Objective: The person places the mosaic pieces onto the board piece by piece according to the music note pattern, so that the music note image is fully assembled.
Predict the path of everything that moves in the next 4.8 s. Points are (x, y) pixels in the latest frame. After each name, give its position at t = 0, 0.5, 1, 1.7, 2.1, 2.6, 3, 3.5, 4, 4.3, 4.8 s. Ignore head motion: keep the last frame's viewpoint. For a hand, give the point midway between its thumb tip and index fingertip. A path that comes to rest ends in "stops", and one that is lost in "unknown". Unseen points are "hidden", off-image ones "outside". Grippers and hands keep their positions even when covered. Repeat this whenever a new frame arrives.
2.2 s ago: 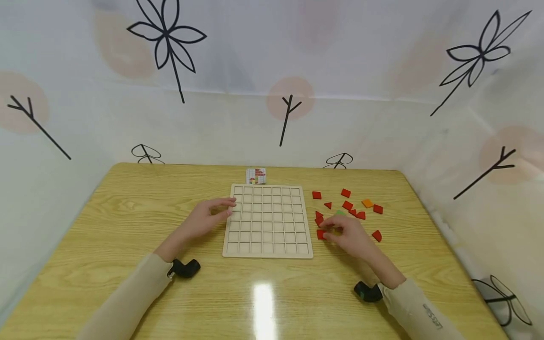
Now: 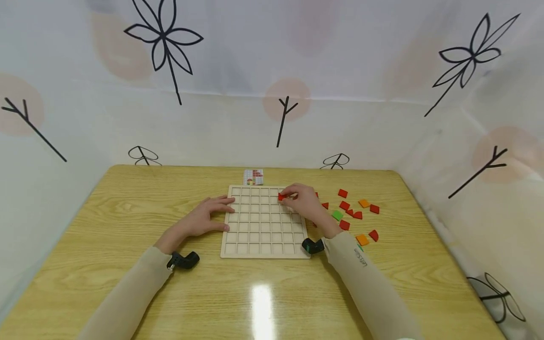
red square tile: (282, 197) (266, 191) stops
right hand: (288, 198) (273, 192) (272, 191) (271, 192) (272, 192) (281, 187) (312, 188) (331, 199) (335, 205) (335, 207) (331, 208)

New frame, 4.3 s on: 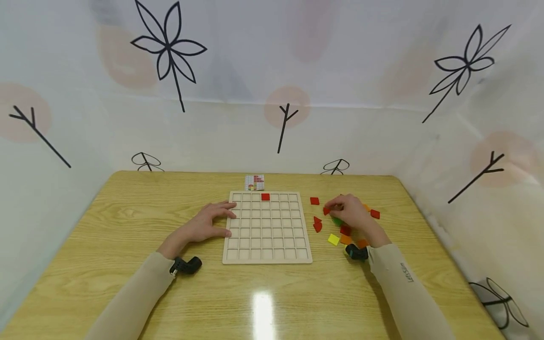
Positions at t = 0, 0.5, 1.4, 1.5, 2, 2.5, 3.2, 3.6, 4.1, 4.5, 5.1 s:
small red triangle tile: (326, 211) (325, 211) (319, 215) (319, 215) (306, 198) (285, 192) (274, 196) stops
right hand: (336, 211) (332, 213) (327, 216) (326, 215) (315, 200) (293, 192) (281, 195) (280, 196) (280, 197) (281, 198) (298, 189)

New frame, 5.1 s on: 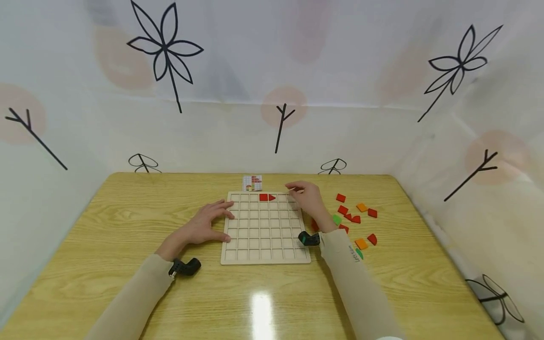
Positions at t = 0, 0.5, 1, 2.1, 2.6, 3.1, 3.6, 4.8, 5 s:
red square tile: (312, 200) (312, 200) (312, 201) (315, 198) (308, 197) (291, 196) (272, 199) (265, 205) (265, 205)
right hand: (296, 189) (319, 196) (320, 199) (322, 199) (315, 197) (298, 195) (280, 200) (272, 207) (272, 206)

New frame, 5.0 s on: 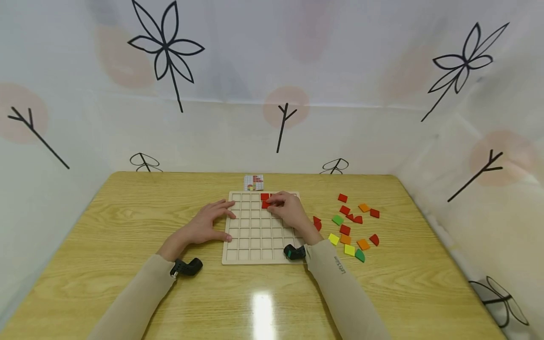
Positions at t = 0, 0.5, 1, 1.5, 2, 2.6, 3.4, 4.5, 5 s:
right hand: (274, 206) (274, 206) (274, 207) (275, 205) (286, 199) (334, 200) (357, 209) (353, 211) (351, 204)

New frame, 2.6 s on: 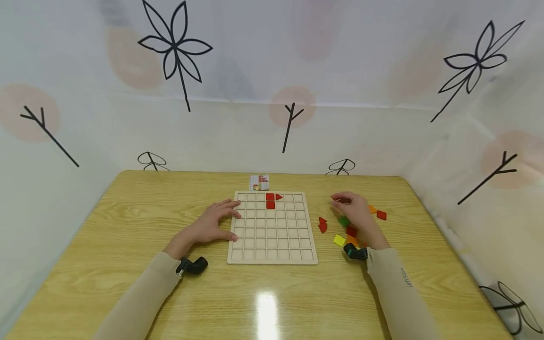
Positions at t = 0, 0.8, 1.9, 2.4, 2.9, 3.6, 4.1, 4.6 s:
red square tile: (353, 211) (354, 211) (353, 209) (350, 206) (329, 203) (295, 203) (284, 205) (283, 205)
right hand: (340, 201) (363, 211) (360, 212) (358, 205) (338, 203) (303, 203) (292, 206) (291, 205)

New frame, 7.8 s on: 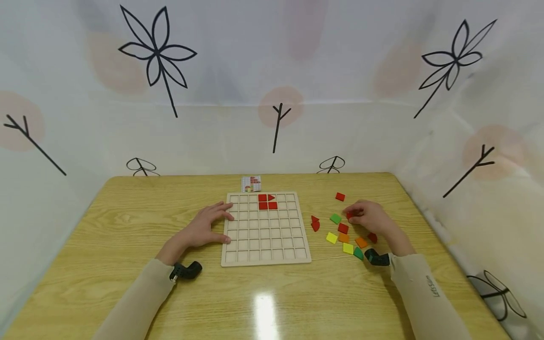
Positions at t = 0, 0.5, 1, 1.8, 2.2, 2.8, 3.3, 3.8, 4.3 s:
small red triangle tile: (349, 215) (348, 214) (331, 207) (291, 204) (286, 205) (284, 204) stops
right hand: (355, 217) (354, 214) (338, 209) (298, 204) (292, 204) (289, 203) stops

